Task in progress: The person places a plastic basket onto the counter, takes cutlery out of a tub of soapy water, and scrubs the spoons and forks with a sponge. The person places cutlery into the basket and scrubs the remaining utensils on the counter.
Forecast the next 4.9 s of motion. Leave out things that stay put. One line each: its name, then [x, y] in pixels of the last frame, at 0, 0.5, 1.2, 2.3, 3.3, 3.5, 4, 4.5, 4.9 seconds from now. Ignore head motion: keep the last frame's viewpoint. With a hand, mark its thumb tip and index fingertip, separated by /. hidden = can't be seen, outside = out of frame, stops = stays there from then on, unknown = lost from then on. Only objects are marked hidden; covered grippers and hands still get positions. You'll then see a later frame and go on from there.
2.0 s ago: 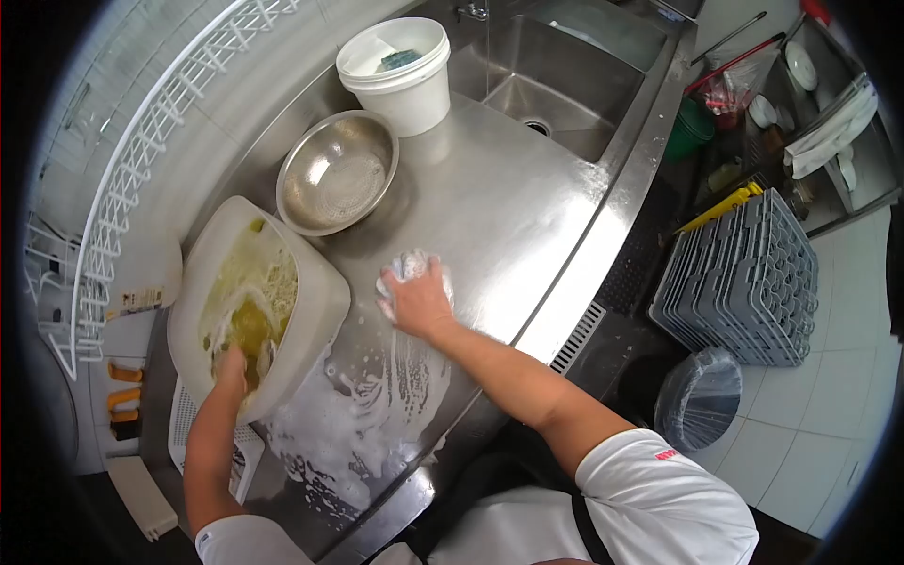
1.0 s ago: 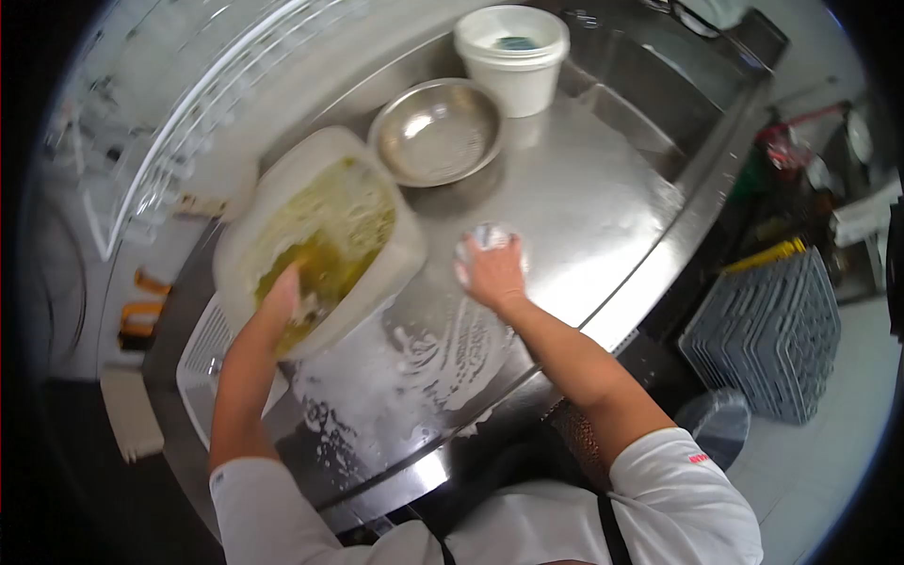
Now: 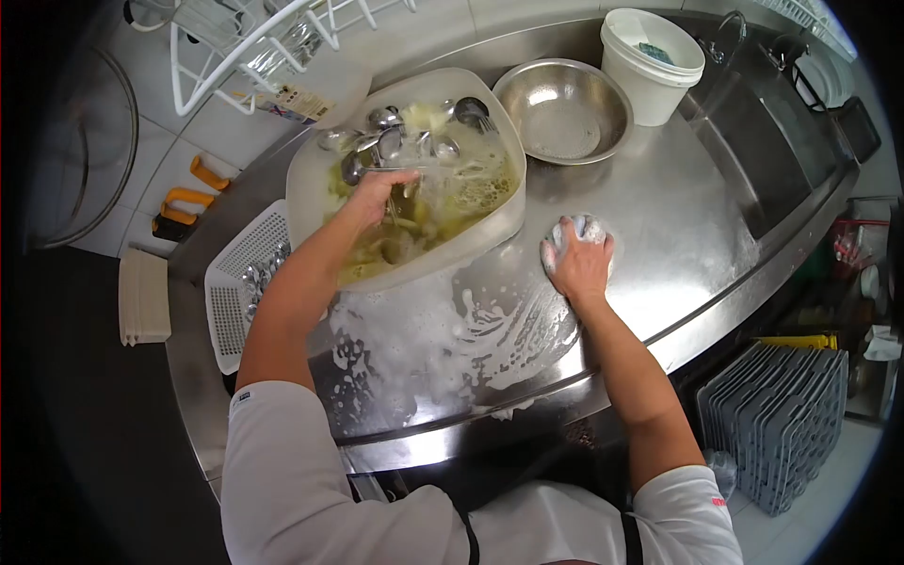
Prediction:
bunch of metal forks and spoons: [395, 153] [393, 183] hidden hidden hidden [404, 206] [398, 173] [402, 187] [352, 199]
pale yellow food scrap: [422, 119] [422, 119] [446, 134] [541, 112] stops
left hand: [415, 171]/[419, 175] [418, 181]/[407, 180] [448, 113]/[443, 113] [425, 195]/[409, 205] [444, 195]/[420, 196] [434, 192]/[409, 191] [414, 196]/[397, 189] [397, 208]/[387, 185] [340, 209]/[339, 198]

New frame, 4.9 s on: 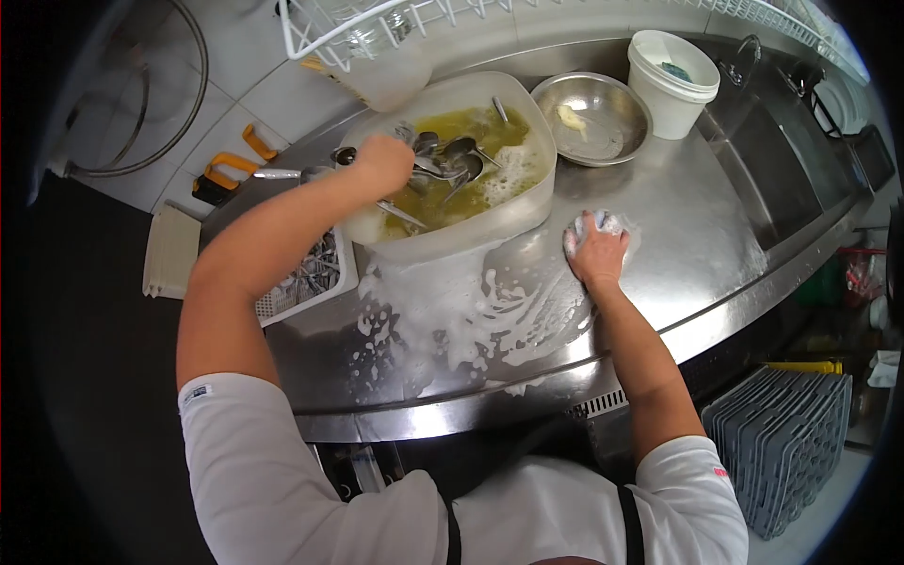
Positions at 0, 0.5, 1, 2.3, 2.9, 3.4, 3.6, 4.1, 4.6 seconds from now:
soapy blue-white sponge: [599, 230] [599, 230] [599, 230] [527, 269] [375, 340] [326, 352] [327, 343] [329, 355] [383, 330]
bunch of metal forks and spoons: [403, 169] [379, 178] [393, 321] [415, 326] stops
large metal serving spoon: hidden hidden hidden [391, 334] [377, 351] [319, 344] [341, 352] [332, 370] [345, 376]
left hand: [390, 179]/[389, 170] [390, 203]/[380, 207] [401, 330]/[394, 324] [326, 358]/[313, 358] [365, 347]/[361, 346] [272, 339]/[275, 336] [287, 329]/[290, 321] [315, 393]/[322, 390] [328, 404]/[337, 393]
right hand: [572, 232]/[587, 216] [577, 231]/[597, 210] [447, 284]/[455, 272] [530, 276]/[528, 254] [386, 347]/[359, 327] [313, 366]/[307, 335] [312, 357]/[312, 335] [325, 370]/[318, 353] [375, 345]/[373, 332]

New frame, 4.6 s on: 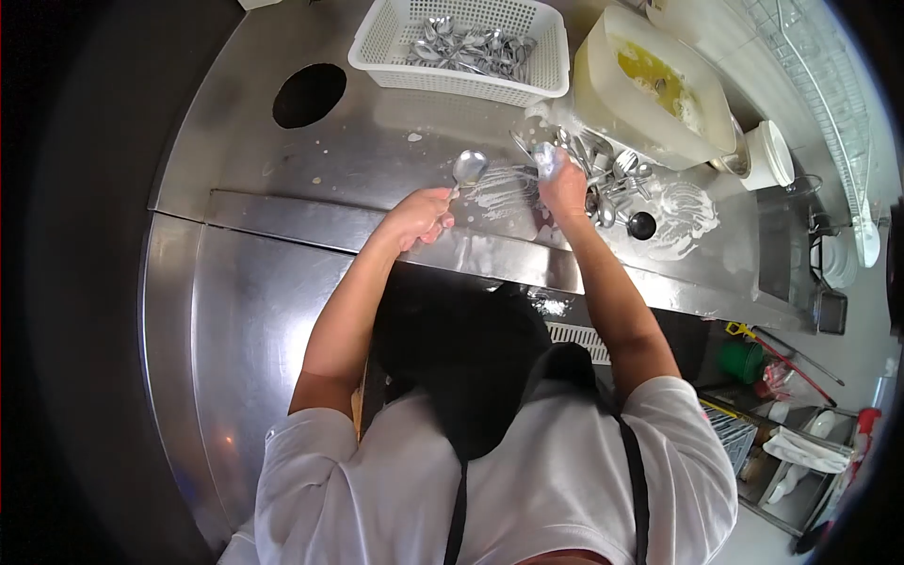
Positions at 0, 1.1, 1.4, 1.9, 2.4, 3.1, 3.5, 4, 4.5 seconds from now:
soapy blue-white sponge: [547, 161] [490, 164] [493, 166] [501, 166] [506, 157] [500, 160] [505, 153] [482, 178] [495, 150]
large metal serving spoon: [458, 186] [472, 187] [475, 186] [481, 180] [481, 173] [481, 177] [486, 178] [502, 164] [467, 177]
left hand: [447, 205]/[457, 198] [471, 190]/[479, 180] [472, 189]/[481, 180] [480, 183]/[487, 177] [476, 183]/[482, 176] [475, 183]/[481, 182] [477, 192]/[480, 193] [475, 192]/[477, 197] [452, 199]/[455, 212]
right hand: [539, 169]/[546, 157] [498, 168]/[492, 151] [499, 169]/[494, 154] [503, 171]/[501, 156] [518, 155]/[514, 141] [506, 163]/[496, 145] [511, 167]/[501, 152] [492, 185]/[484, 167] [505, 159]/[498, 136]

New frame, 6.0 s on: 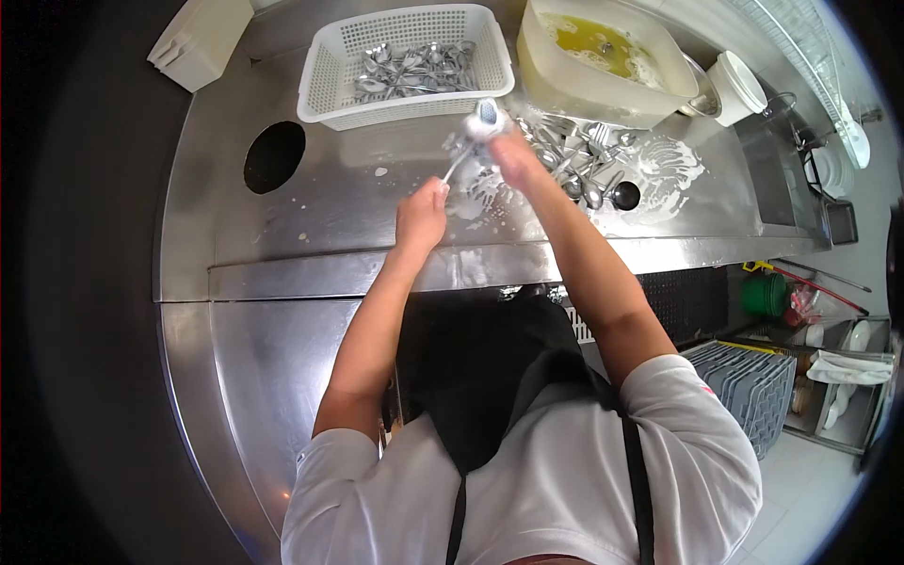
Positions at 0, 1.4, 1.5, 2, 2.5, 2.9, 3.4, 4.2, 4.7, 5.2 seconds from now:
soapy blue-white sponge: [484, 127] [665, 174] [657, 164] [625, 132] [618, 171] [588, 195] [640, 132] [651, 101] [588, 151] [608, 144]
bunch of metal forks and spoons: [576, 160] [610, 162] [605, 166] [592, 168] [579, 159] [586, 167] [609, 164] [607, 140] [541, 140] [551, 167]
large metal serving spoon: [468, 147] [436, 64] stops
left hand: [445, 190]/[442, 193] [602, 181]/[598, 170] [598, 182]/[593, 172] [588, 183]/[576, 174] [581, 169]/[574, 161] [591, 146]/[590, 151] [623, 163]/[617, 169] [610, 166]/[604, 163] [527, 113]/[531, 129] [542, 134]/[547, 152]
right hand: [473, 125]/[476, 118] [652, 170]/[665, 156] [646, 167]/[657, 146] [625, 135]/[625, 127] [610, 172]/[609, 161] [593, 199]/[595, 181] [622, 125]/[632, 115] [665, 86]/[639, 98] [596, 135]/[594, 129] [597, 142]/[592, 137]

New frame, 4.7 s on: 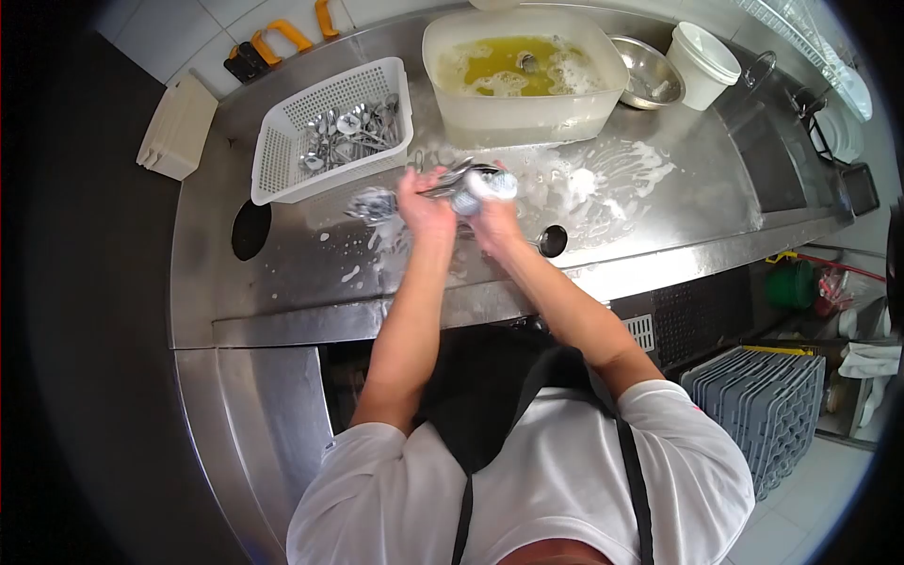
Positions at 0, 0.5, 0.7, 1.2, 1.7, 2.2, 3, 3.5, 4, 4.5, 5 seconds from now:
soapy blue-white sponge: [484, 189] [515, 174] [491, 177] [498, 157] [485, 213] [516, 199] [600, 238] [559, 201] [566, 181] [554, 200] [560, 196]
bunch of metal forks and spoons: [421, 194] [442, 215] [467, 214] [462, 215] [437, 210] [408, 219] [351, 124] [349, 135] stops
small ladle with dark bowl: [552, 240] [552, 240] [552, 240] [552, 240] [552, 240] [552, 240] [552, 240] [539, 209] [537, 199] [535, 216] [546, 221]
left hand: [406, 169]/[412, 184] [427, 185]/[438, 201] [480, 196]/[487, 201] [463, 189]/[466, 186] [449, 195]/[455, 200] [422, 217]/[425, 233] [364, 114]/[356, 122] [522, 233]/[518, 224] [535, 223]/[541, 227] [534, 219]/[534, 220] [532, 225]/[530, 228]
right hand: [484, 172]/[494, 162] [501, 175]/[497, 170] [481, 180]/[475, 172] [479, 171]/[479, 159] [472, 219]/[475, 213] [498, 189]/[506, 197] [582, 227]/[604, 218] [551, 203]/[552, 189] [556, 175]/[573, 162] [541, 216]/[545, 203] [562, 198]/[559, 189]

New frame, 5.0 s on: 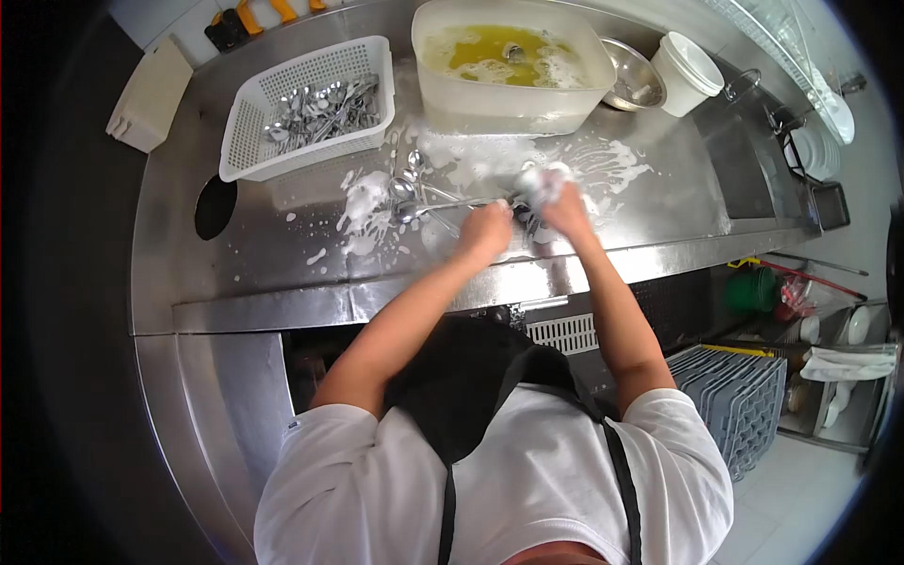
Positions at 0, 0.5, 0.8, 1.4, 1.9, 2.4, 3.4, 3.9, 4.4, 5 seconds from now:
soapy blue-white sponge: [538, 186] [545, 196] [510, 196] [527, 203] [527, 203] [527, 203] [478, 162] [474, 186] [492, 190] [503, 180]
small ladle with dark bowl: [523, 210] [349, 109] [296, 104] hidden hidden hidden hidden hidden hidden hidden
small bunch of metal spoons: [424, 196] [424, 196] [424, 196] [434, 193] [459, 168] [419, 185] [451, 203] [458, 209] [471, 214] [467, 196]
left hand: [507, 214]/[504, 217] [372, 123]/[379, 117] [321, 100]/[319, 97] [380, 181]/[389, 173] [405, 180]/[409, 190] [432, 179]/[441, 186] [457, 212]/[448, 220] [457, 222]/[454, 215] [460, 220]/[456, 213] [473, 214]/[461, 201]
right hand: [540, 189]/[537, 180] [543, 207]/[548, 185] [477, 207]/[494, 172] [461, 211]/[459, 194] [448, 179]/[469, 176] [454, 203]/[455, 185] [477, 164]/[480, 146] [473, 186]/[475, 175] [491, 185]/[492, 179] [493, 177]/[501, 167]

